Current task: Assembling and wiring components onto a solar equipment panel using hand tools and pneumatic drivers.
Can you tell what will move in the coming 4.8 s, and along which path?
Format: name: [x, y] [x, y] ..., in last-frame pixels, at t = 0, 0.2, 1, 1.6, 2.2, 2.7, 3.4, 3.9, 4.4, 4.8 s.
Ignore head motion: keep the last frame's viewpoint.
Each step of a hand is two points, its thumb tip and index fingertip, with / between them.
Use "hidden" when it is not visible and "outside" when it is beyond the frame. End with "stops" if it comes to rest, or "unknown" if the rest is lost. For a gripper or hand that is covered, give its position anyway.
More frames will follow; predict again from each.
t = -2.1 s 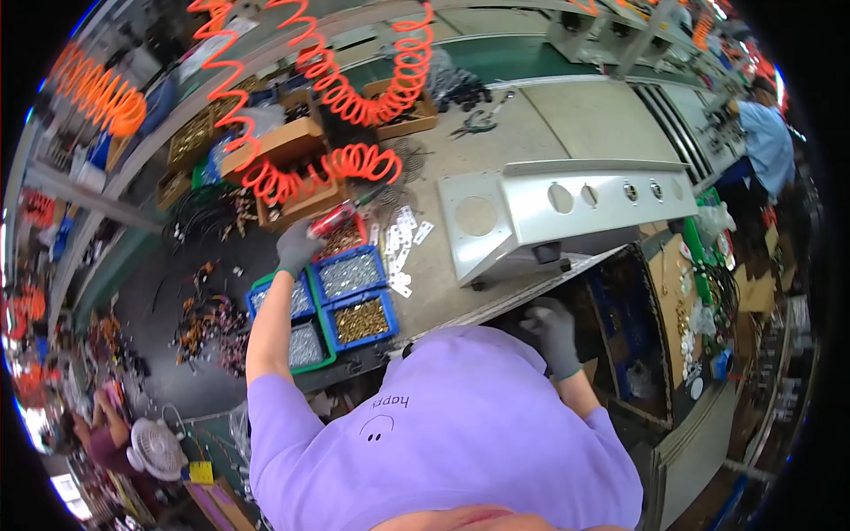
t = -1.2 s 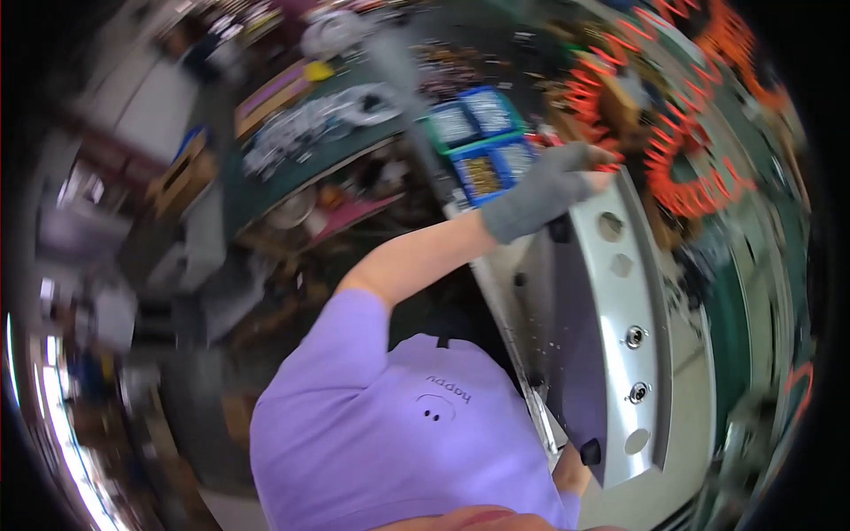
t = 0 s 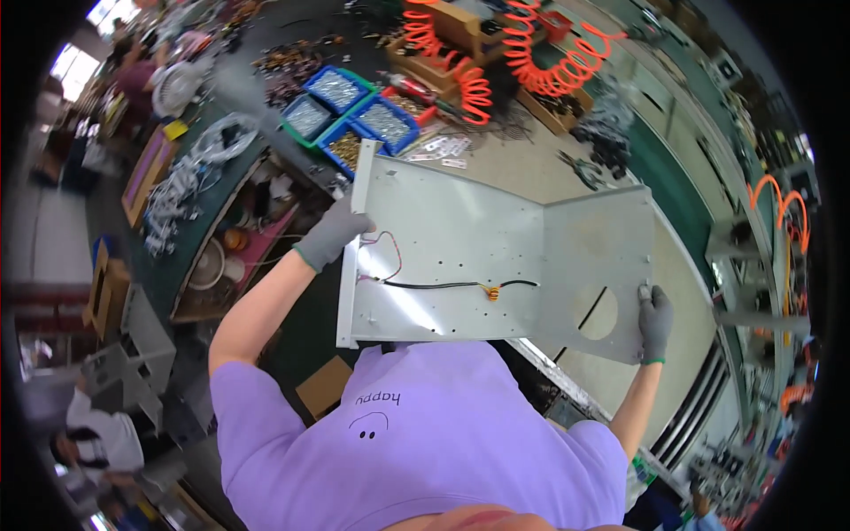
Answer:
grey bent metal panel chassis: [494, 265] [536, 272] [550, 271] [549, 267] [553, 258] [566, 269] stops
left hand: [377, 225]/[376, 192] [443, 207]/[445, 193] [480, 272]/[491, 258] [412, 67]/[410, 58] [425, 67]/[413, 65] [411, 60]/[407, 60] [525, 229]/[512, 215] [521, 227]/[512, 214] [515, 230]/[507, 216] [516, 235]/[508, 216]
right hand: [644, 287]/[647, 291] [664, 345]/[664, 361] [558, 252]/[552, 222] [511, 260]/[513, 260] [447, 229]/[482, 229] [445, 235]/[477, 224] [539, 253]/[552, 244] [534, 213]/[514, 205] [535, 198]/[510, 207] [529, 207]/[510, 219]

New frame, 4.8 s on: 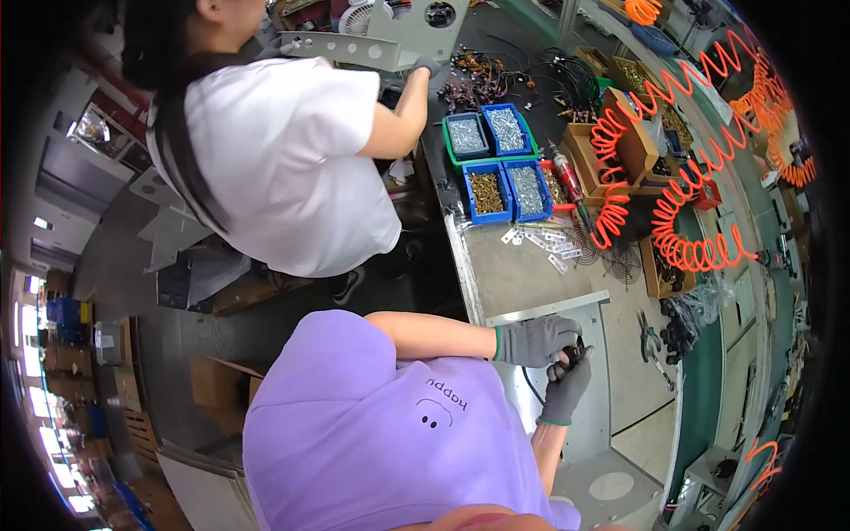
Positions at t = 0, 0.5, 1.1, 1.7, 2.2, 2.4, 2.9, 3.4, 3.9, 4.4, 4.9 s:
black and brass cable socket: [572, 353] [578, 326] [569, 329] [573, 334] [569, 323] [570, 287] [581, 291] [593, 308] stops
left hand: [567, 364]/[572, 344] [578, 331]/[572, 320] [562, 327]/[557, 325] [562, 326]/[554, 330] [552, 319]/[551, 322] [558, 281]/[556, 286] [572, 285]/[567, 291] [578, 292]/[570, 297] [579, 305]/[571, 299] stops
right hand: [592, 347]/[571, 346] [588, 341]/[601, 331] [569, 337]/[580, 328] [567, 340]/[578, 330] [566, 345]/[580, 336] [569, 343]/[579, 339] [567, 320]/[573, 319] [570, 311]/[583, 310] [576, 313]/[583, 308] [582, 311]/[577, 305] [585, 317]/[584, 312]

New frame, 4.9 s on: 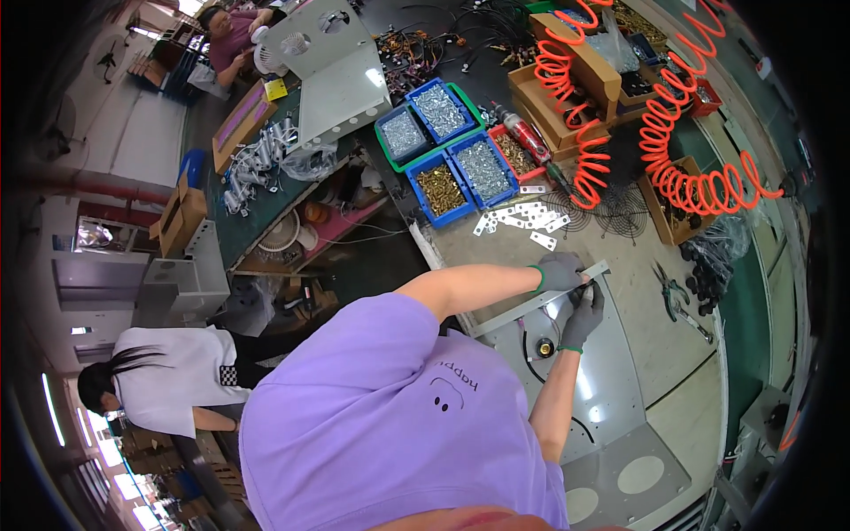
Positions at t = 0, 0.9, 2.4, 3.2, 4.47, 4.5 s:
black and brass cable socket: [545, 348] [545, 348] [555, 344] [546, 320] [533, 312] [534, 311]
left hand: [585, 279]/[577, 274] [586, 280]/[579, 272] [572, 296]/[576, 282] [540, 320]/[539, 319] [531, 306]/[524, 299] [530, 306]/[523, 297]
right hand: [592, 288]/[591, 280] [599, 280]/[584, 289] [542, 350]/[559, 339] [546, 330]/[554, 321] [549, 322]/[544, 321] [553, 320]/[543, 321]

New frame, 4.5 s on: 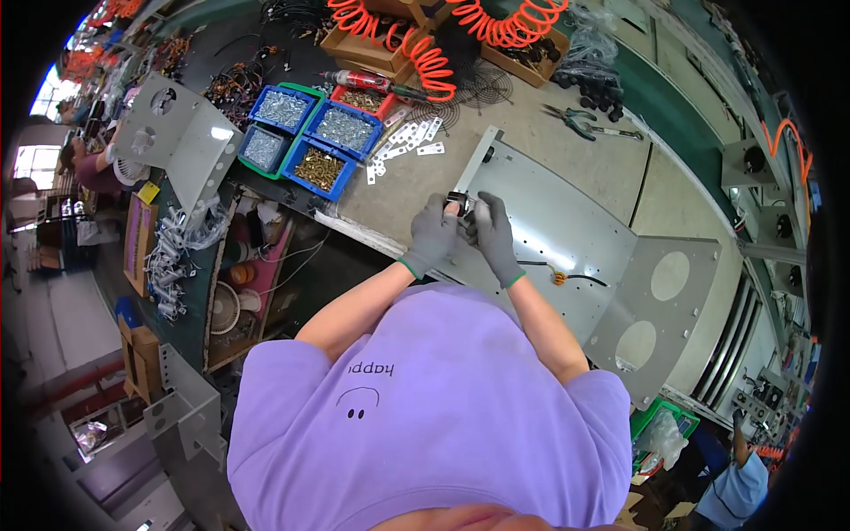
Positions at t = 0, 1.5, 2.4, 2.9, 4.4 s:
black and brass cable socket: [457, 202] [461, 214] [464, 228] [464, 234] [439, 243]
left hand: [455, 205]/[444, 204] [456, 207]/[454, 211] [460, 223]/[453, 224] [460, 232]/[454, 231] [431, 239]/[420, 243]
right hand: [481, 200]/[475, 210] [472, 221]/[478, 202] [473, 233]/[473, 218] [472, 241]/[476, 226] [440, 244]/[442, 238]

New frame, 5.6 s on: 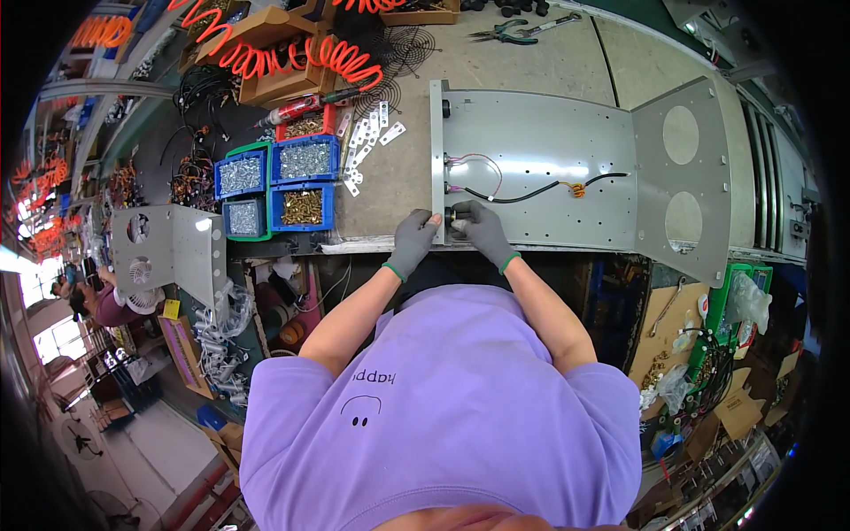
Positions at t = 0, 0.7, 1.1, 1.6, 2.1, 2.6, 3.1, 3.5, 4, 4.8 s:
left hand: [438, 216]/[431, 225] [437, 217]/[431, 222] [437, 217]/[430, 222] [436, 216]/[431, 223] [437, 217]/[431, 223] [440, 215]/[436, 221] [450, 212]/[445, 212] [454, 206]/[448, 210] [456, 202]/[452, 207] [449, 211]/[442, 217]
right hand: [456, 222]/[453, 211] [458, 211]/[455, 207] [456, 217]/[454, 212] [456, 214]/[454, 211] [457, 217]/[452, 209] [459, 219]/[459, 207] [469, 202]/[465, 210] [466, 204]/[466, 198] [464, 189]/[469, 204] [460, 218]/[457, 212]

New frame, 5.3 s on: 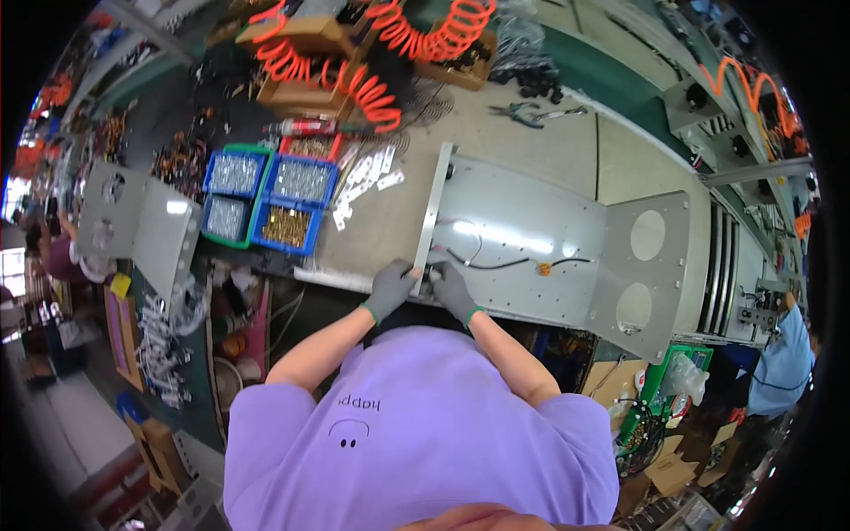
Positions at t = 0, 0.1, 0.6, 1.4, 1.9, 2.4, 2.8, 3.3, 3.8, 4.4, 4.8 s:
black fitting with brass stem: hidden hidden hidden hidden hidden [472, 127] [469, 166] [473, 186] [500, 207] [486, 214] [481, 219]
left hand: [419, 271]/[411, 272] [414, 270]/[410, 275] [471, 81]/[463, 88] [412, 100]/[418, 97] [461, 121]/[467, 119] [466, 137]/[472, 116] [462, 179]/[463, 156] [458, 205]/[468, 178] [483, 210]/[503, 198] [476, 215]/[496, 209] [467, 222]/[482, 206]
right hand: [432, 272]/[434, 267] [434, 281]/[431, 268] [564, 212]/[608, 212] [496, 99]/[496, 105] [456, 75]/[464, 76] [481, 126]/[473, 130] [488, 160]/[485, 153] [496, 187]/[492, 174] [521, 211]/[514, 215] [495, 220]/[497, 217] [486, 229]/[493, 215]

